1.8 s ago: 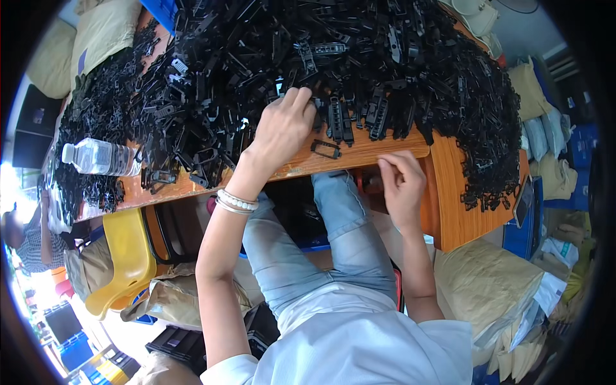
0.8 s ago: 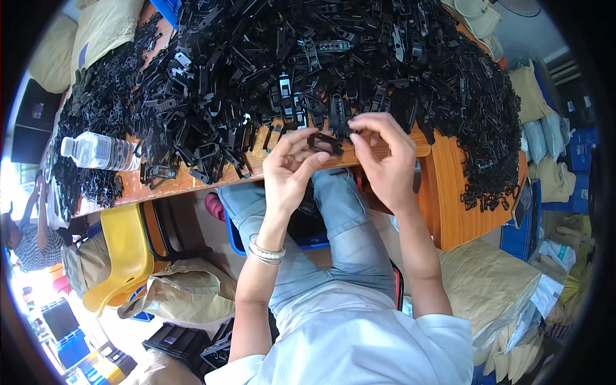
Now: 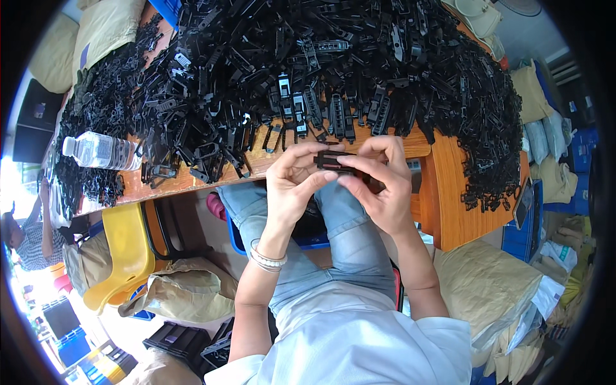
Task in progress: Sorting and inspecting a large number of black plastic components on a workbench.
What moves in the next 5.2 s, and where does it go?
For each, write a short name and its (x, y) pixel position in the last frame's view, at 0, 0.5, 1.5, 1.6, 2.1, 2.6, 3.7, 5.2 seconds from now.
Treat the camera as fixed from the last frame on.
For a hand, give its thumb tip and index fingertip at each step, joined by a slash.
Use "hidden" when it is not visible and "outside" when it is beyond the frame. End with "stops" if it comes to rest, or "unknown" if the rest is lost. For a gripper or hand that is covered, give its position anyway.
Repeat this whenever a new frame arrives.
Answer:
black plastic frame piece: (333, 161) (393, 154) (346, 155) (347, 156) (352, 174) (368, 175) (373, 165) hidden
left hand: (334, 173)/(325, 143) (340, 84)/(338, 80) (340, 165)/(336, 156) (344, 168)/(339, 159) (361, 181)/(358, 181) (384, 82)/(380, 67) (356, 174)/(359, 147) (328, 156)/(324, 151)
right hand: (348, 174)/(348, 163) (399, 165)/(398, 158) (373, 147)/(364, 150) (367, 154)/(366, 155) (366, 182)/(365, 168) (379, 181)/(378, 171) (381, 165)/(385, 139) (450, 137)/(453, 136)

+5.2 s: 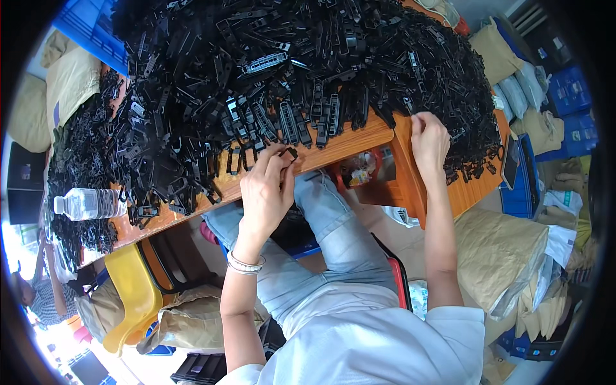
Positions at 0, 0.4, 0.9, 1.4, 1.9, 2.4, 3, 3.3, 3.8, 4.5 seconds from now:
black plastic frame piece: (289, 154) (297, 171) (320, 173) (335, 180) (374, 165) (351, 149) (344, 160) (362, 160) (342, 177) (326, 192)
long black plastic cover: hidden hidden hidden hidden hidden hidden hidden hidden (339, 156) (325, 186)
small black plastic clip: hidden hidden (426, 115) (351, 174) hidden hidden hidden hidden hidden hidden
left hand: (291, 166)/(285, 162) (301, 175)/(292, 153) (320, 183)/(313, 157) (337, 192)/(328, 165) (321, 107)/(313, 109) (328, 143)/(333, 153) (353, 164)/(350, 172) (326, 125)/(316, 121) (324, 159)/(333, 153) (328, 203)/(325, 180)
right hand: (415, 116)/(418, 114) (417, 102)/(423, 106) (428, 128)/(430, 127) (359, 187)/(354, 179) (381, 174)/(383, 166) (367, 154)/(367, 151) (358, 167)/(358, 152) (378, 163)/(373, 153) (357, 178)/(357, 164) (341, 189)/(336, 170)

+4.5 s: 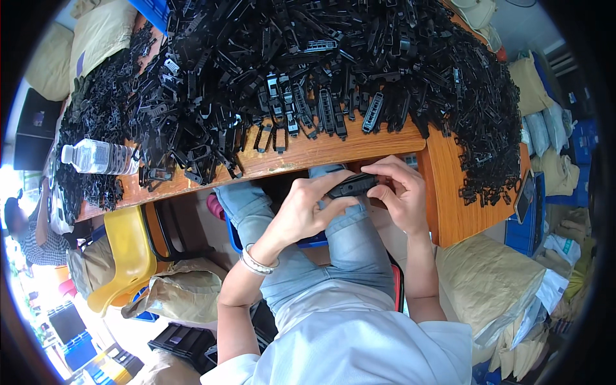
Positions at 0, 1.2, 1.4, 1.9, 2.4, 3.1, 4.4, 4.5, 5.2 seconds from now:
black plastic frame piece: hidden (346, 166) (348, 170) (394, 147) (381, 136) (350, 145) (363, 147) (364, 148) (348, 166)
long black plastic cover: hidden hidden hidden hidden hidden (328, 110) (342, 124) (356, 130) (347, 157)
left hand: (351, 199)/(351, 175) (345, 178)/(344, 155) (347, 182)/(344, 155) (372, 115)/(378, 89) (363, 45)/(358, 43) (356, 154)/(354, 156) (338, 125)/(334, 116) (338, 130)/(335, 120) (343, 177)/(340, 154)
right hand: (366, 187)/(365, 167) (379, 173)/(377, 163) (367, 177)/(364, 169) (400, 159)/(397, 150) (391, 143)/(389, 136) (366, 157)/(369, 149) (378, 152)/(376, 138) (377, 152)/(377, 138) (361, 165)/(361, 140)

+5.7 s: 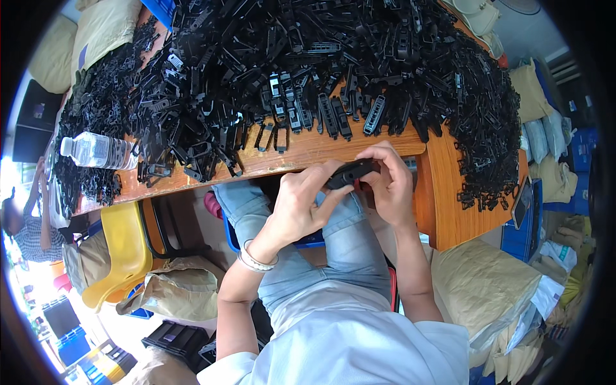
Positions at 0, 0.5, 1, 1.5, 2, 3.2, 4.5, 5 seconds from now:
black plastic frame piece: (351, 173) (320, 192) hidden hidden hidden hidden hidden hidden
black plastic frame piece: (282, 138) (284, 145) (286, 152) (322, 160) (350, 183) (391, 167) (341, 151) (370, 170)
long black plastic cover: (350, 168) (320, 192) hidden hidden hidden hidden hidden hidden
small black plastic clip: hidden hidden hidden (446, 146) (372, 178) hidden hidden hidden
left hand: (342, 187)/(340, 164) (308, 163)/(304, 151) (285, 157)/(280, 154) (322, 172)/(318, 157) (349, 198)/(352, 173) (364, 52)/(367, 49) (346, 161)/(342, 157) (349, 161)/(348, 158)
right hand: (357, 175)/(360, 148) (343, 196)/(334, 181) (455, 138)/(457, 138) (444, 154)/(448, 155) (366, 192)/(364, 184) (399, 173)/(397, 169) (358, 162)/(359, 159) (376, 178)/(373, 166)

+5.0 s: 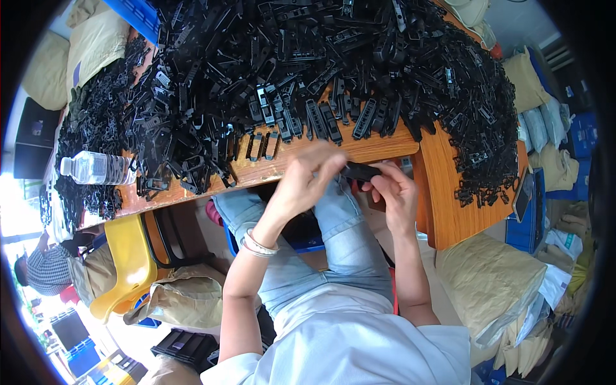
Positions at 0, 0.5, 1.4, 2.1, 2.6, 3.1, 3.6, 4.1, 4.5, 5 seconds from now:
black plastic frame piece: (362, 172) (352, 165) (338, 187) hidden hidden hidden hidden hidden hidden hidden
black plastic frame piece: (271, 145) (271, 145) (271, 145) (289, 152) (302, 158) (350, 179) (357, 188) (394, 165) (403, 153) (404, 142)
long black plastic cover: (316, 120) (311, 109) (338, 183) hidden hidden hidden hidden hidden hidden hidden
small black plastic clip: hidden hidden hidden hidden hidden (445, 149) (371, 187) hidden hidden hidden
left hand: (341, 165)/(340, 161) (310, 126)/(313, 114) (335, 201)/(336, 171) (274, 142)/(268, 145) (303, 159)/(294, 150) (345, 190)/(345, 167) (351, 196)/(353, 171) (375, 98)/(379, 90) (376, 95)/(377, 90) (369, 108)/(372, 102)
right hand: (369, 180)/(366, 167) (365, 172)/(362, 161) (353, 186)/(345, 163) (418, 153)/(414, 147) (446, 138)/(448, 125) (441, 159)/(445, 144) (365, 204)/(360, 189) (398, 175)/(399, 165) (409, 160)/(408, 154) (414, 152)/(410, 146)

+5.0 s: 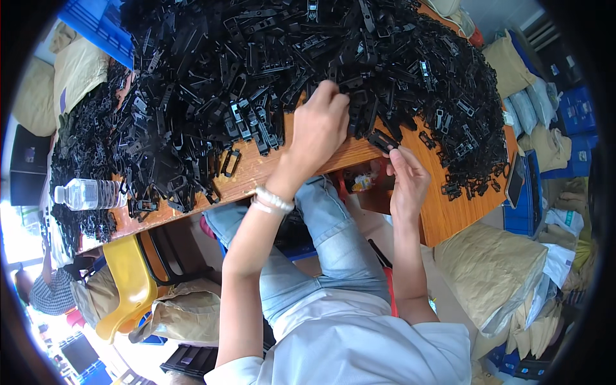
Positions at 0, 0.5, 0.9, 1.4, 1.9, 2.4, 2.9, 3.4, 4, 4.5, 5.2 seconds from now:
black plastic frame piece: (383, 142) (358, 155) (336, 152) (324, 186) (302, 200) (300, 219) (299, 200) (298, 194) (352, 172) (320, 187) (302, 198)
long black plastic cover: (307, 129) (307, 129) (307, 129) (307, 129) (307, 129) (307, 129) (307, 129) (307, 129) (319, 130) (320, 170) (301, 192)
left hand: (344, 112)/(346, 106) (342, 165)/(338, 160) (354, 161)/(345, 164) (344, 194)/(331, 199) (322, 208)/(317, 209) (311, 226)/(306, 233) (249, 152)/(242, 151) (254, 134)/(251, 115) (311, 141)/(310, 130) (303, 167)/(315, 164) (308, 214)/(301, 187)
right hand: (394, 152)/(390, 146) (380, 154)/(375, 154) (365, 161)/(365, 162) (349, 197)/(341, 177) (322, 214)/(318, 187) (319, 232)/(316, 213) (315, 203)/(309, 190) (313, 196)/(308, 185) (367, 176)/(360, 164) (338, 190)/(334, 173) (323, 196)/(315, 175)

